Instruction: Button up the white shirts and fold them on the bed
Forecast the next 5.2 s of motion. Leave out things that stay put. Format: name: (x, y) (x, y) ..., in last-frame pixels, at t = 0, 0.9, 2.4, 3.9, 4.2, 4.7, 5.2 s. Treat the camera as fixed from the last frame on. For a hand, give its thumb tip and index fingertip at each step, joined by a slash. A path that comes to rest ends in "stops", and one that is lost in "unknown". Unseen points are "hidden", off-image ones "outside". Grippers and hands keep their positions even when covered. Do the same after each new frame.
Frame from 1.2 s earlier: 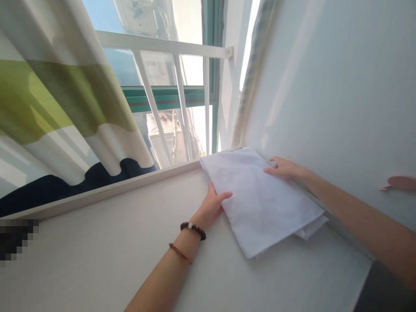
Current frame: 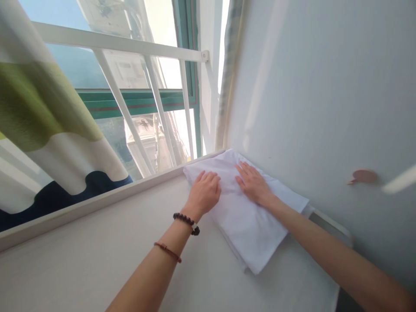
left hand: (219, 185)/(222, 182) (181, 260)/(184, 233) outside unknown
right hand: (237, 178)/(235, 167) (211, 208)/(215, 188) (105, 278)/(113, 260) (104, 285)/(117, 260) (100, 287)/(116, 262) (101, 286)/(117, 261) (95, 290)/(108, 268)

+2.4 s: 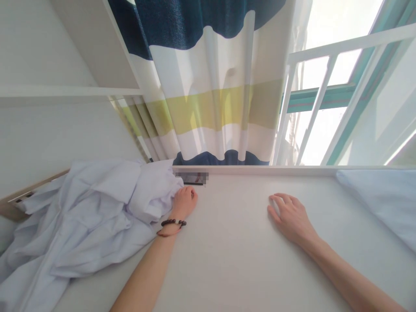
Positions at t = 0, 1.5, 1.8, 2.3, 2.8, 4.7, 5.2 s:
loose white shirt: (143, 195) (143, 195) (145, 199) (137, 187) (185, 216) (274, 237) (277, 238)
left hand: (193, 193)/(194, 195) (122, 167)/(123, 166) (170, 205)/(159, 188) (111, 169)/(111, 161) (194, 206)/(198, 198) (230, 191)/(228, 180) (248, 193)/(241, 194)
right hand: (272, 205)/(270, 199) (271, 208)/(270, 201) (272, 208)/(271, 202) (272, 207)/(271, 201) (271, 207)/(268, 202) (316, 194)/(313, 184) (302, 195)/(300, 198)

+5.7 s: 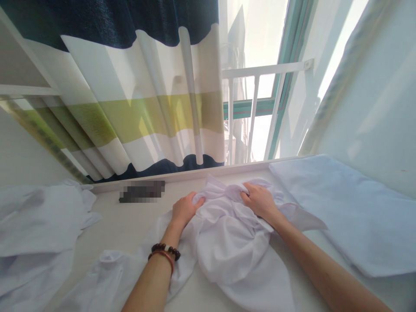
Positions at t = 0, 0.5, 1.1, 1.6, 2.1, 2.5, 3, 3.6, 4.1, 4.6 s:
loose white shirt: (228, 234) (215, 223) (215, 233) (220, 231) (221, 230) (223, 241) (229, 233) (225, 236) (240, 250) (234, 250)
left hand: (203, 198)/(198, 200) (177, 184)/(174, 189) (199, 212)/(199, 209) (212, 218)/(205, 215) (196, 208)/(196, 198) (191, 199)/(183, 209) (192, 210)/(189, 207) (174, 173)/(170, 171) (210, 238)/(226, 210) (214, 208)/(214, 209)
right hand: (245, 192)/(244, 195) (281, 156)/(272, 162) (241, 211)/(236, 203) (275, 149)/(276, 155) (255, 192)/(255, 184) (249, 187)/(246, 189) (255, 180)/(243, 165) (259, 207)/(250, 197) (227, 187)/(223, 216) (216, 227)/(217, 219)

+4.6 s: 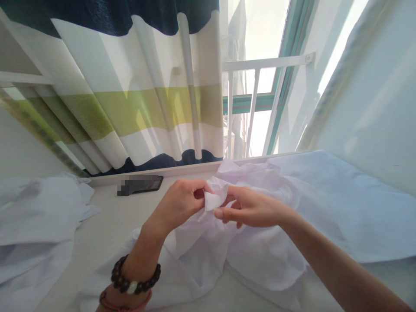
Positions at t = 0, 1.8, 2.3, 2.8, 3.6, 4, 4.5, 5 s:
loose white shirt: (231, 238) (214, 214) (217, 208) (242, 193) (233, 222) (229, 226) (227, 238) (222, 245)
left hand: (212, 199)/(212, 200) (178, 167)/(184, 164) (131, 144)/(132, 147) (28, 72)/(53, 50) (206, 258)/(203, 240) unknown

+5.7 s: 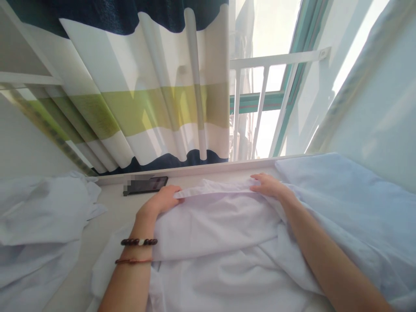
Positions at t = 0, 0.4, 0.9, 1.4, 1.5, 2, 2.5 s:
loose white shirt: (221, 243) (223, 232) (226, 239) (222, 241) (225, 244) (238, 247) (253, 239)
left hand: (184, 199)/(184, 194) (167, 170)/(170, 168) (168, 167)/(173, 167) (189, 185)/(180, 178) (197, 190)/(188, 182) (226, 198)/(212, 184) (225, 251)/(227, 243)
right hand: (252, 188)/(250, 179) (254, 165)/(250, 168) (247, 213)/(253, 216) (241, 211)/(230, 210) (244, 205)/(236, 204) (232, 205)/(233, 201) (305, 125)/(306, 139)

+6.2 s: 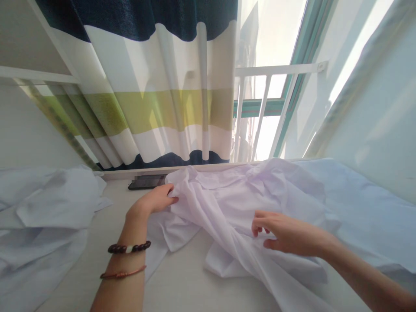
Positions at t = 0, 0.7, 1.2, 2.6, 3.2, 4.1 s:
loose white shirt: (237, 212) (238, 208) (230, 204) (233, 201) (231, 196) (234, 203)
left hand: (177, 198)/(176, 194) (192, 220)/(195, 212) (143, 197)/(141, 199) (138, 205)/(149, 204) (183, 222)/(191, 216) (188, 233)/(197, 220)
right hand: (270, 245)/(258, 243) (255, 240)/(253, 245) (276, 224)/(281, 229) (285, 226)/(261, 225) (263, 217)/(256, 215) (251, 236)/(242, 224)

